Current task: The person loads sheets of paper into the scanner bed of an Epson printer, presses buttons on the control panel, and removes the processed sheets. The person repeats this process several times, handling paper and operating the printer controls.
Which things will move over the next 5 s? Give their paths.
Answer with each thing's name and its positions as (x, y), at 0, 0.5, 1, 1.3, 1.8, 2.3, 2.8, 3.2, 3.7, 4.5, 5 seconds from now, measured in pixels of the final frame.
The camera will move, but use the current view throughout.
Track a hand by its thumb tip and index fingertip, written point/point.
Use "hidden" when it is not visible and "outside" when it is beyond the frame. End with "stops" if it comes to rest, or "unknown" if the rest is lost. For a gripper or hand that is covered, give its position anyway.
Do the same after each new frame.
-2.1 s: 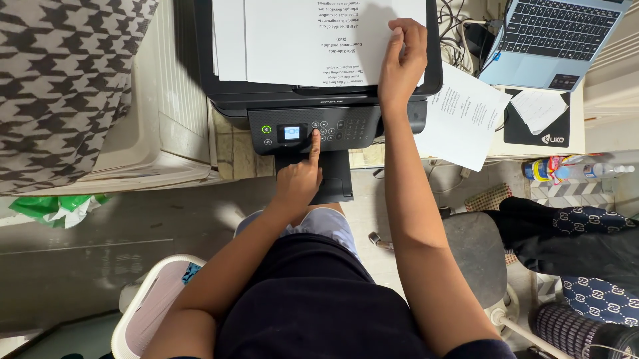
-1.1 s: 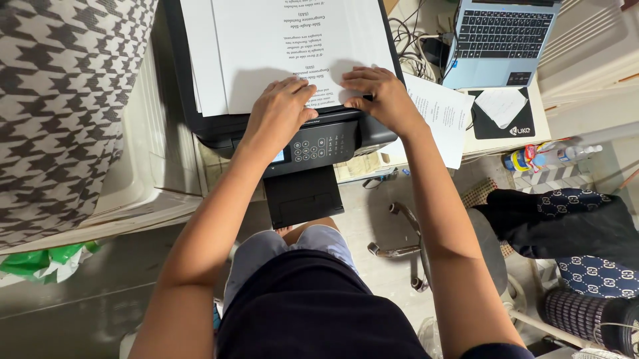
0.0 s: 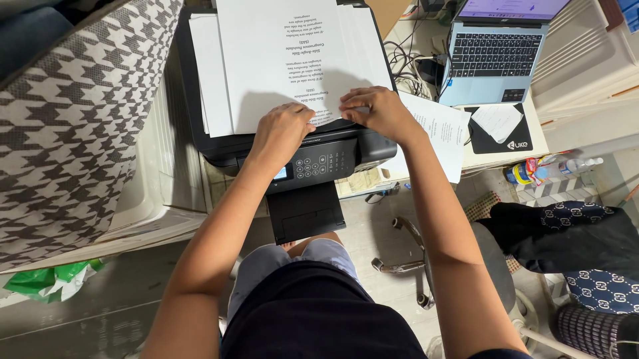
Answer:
printed paper sheet: (285, 55) (285, 55) (286, 55) (285, 54) (284, 54) (368, 42) (443, 168) (391, 205) (345, 153) (329, 127) (328, 126)
black scanner lid: (298, 137) (298, 137) (298, 137) (298, 137) (298, 137) (298, 137) (304, 141) (303, 140) (311, 120) stops
left hand: (315, 129)/(312, 115) (314, 122)/(313, 115) (317, 116)/(316, 113) (313, 130)/(314, 118) (307, 122)/(306, 123) (341, 133)/(343, 107) (305, 148)/(302, 139) (305, 142)/(303, 137) (306, 121)/(301, 112) stops
right hand: (343, 115)/(341, 107) (342, 110)/(344, 103) (342, 123)/(341, 110) (343, 126)/(341, 110) (348, 126)/(345, 107) (456, 105)/(459, 91) (470, 211)/(469, 209) (443, 222)/(440, 222) (401, 156)/(396, 153) (367, 117)/(403, 102) (363, 117)/(386, 107)

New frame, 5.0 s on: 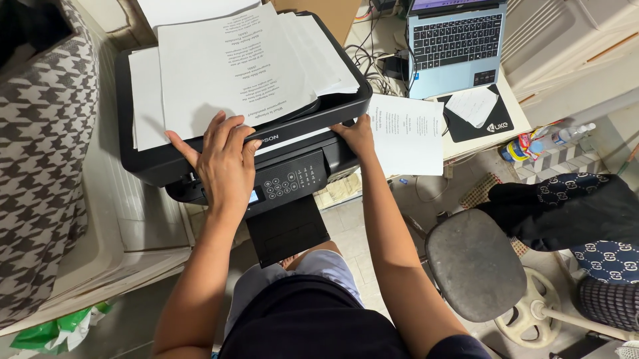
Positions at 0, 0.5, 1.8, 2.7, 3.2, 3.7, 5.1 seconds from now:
black scanner lid: (260, 139) (262, 142) (265, 156) stops
left hand: (256, 141)/(250, 135) (259, 145)/(253, 139) (218, 156)/(210, 143) (215, 160)/(208, 147) (211, 160)/(207, 146) (284, 217)/(279, 191) (291, 226)/(286, 194)
right hand: (329, 126)/(352, 112) (334, 125)/(345, 120) (301, 219)/(298, 189) (272, 253)/(259, 234) outside outside (312, 202)/(303, 202)

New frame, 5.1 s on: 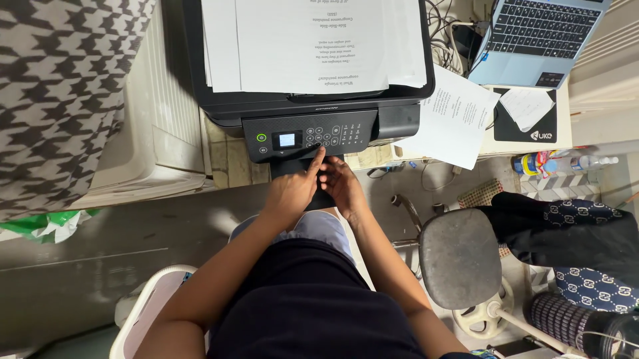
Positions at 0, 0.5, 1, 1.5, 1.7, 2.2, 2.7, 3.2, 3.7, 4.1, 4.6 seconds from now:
left hand: (314, 182)/(320, 148) (324, 177)/(335, 143) (325, 174)/(331, 155) (278, 53)/(273, 26) (283, 53)/(265, 22) (255, 42)/(235, 6) (258, 44)/(235, 2) (252, 45)/(230, 5) (253, 42)/(234, 3) (253, 41)/(237, 7) (253, 37)/outside
right hand: (340, 164)/(330, 161) (342, 158)/(334, 155) (338, 167)/(325, 165) (343, 168)/(336, 174) (364, 158)/(355, 164) (390, 58)/(397, 40) (381, 65)/(391, 40) (383, 64)/(388, 42) (387, 61)/(393, 38) (385, 60)/(394, 37) (385, 57)/(396, 34)

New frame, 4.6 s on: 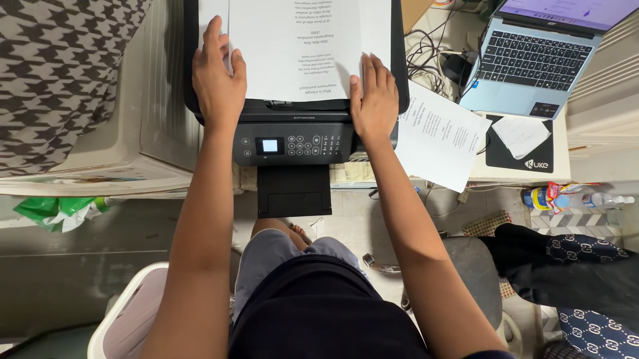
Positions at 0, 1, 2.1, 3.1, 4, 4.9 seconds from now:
printed paper sheet: (296, 38) (296, 38) (296, 38) (296, 38) (296, 38) (299, 89)
left hand: (235, 53)/(216, 19) (229, 55)/(218, 27) (229, 57)/(219, 30) (231, 57)/(221, 30) (232, 203)/(239, 181) outside
right hand: (353, 75)/(367, 56) (351, 77)/(364, 57) (351, 77)/(362, 58) (353, 77)/(366, 59) (352, 79)/(362, 60) (341, 84)/(353, 76)

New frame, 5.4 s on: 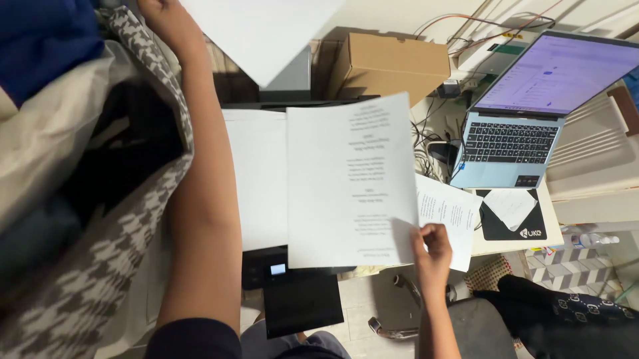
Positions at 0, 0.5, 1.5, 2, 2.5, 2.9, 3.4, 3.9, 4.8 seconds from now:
printed paper sheet: (351, 183) (354, 176) (344, 176) (342, 176) (333, 174) stops
blank white paper sheet: (311, 82) (279, 46) (292, 65) stops
right hand: (415, 232)/(421, 234) (420, 226)/(426, 230) (408, 221)/(415, 225) (402, 207)/(410, 208) (395, 196)/(401, 186) (390, 196)/(398, 183) (389, 200)/(393, 186) stops

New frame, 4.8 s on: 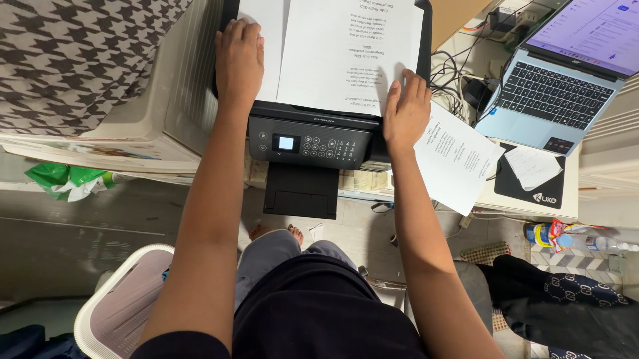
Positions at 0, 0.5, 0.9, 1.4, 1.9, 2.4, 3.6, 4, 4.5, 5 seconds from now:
left hand: (261, 38)/(257, 28) outside outside outside outside (278, 13)/(280, 1) (322, 194)/(317, 155) (327, 193)/(322, 154) (332, 178)/(330, 142) (277, 31)/(264, 7)

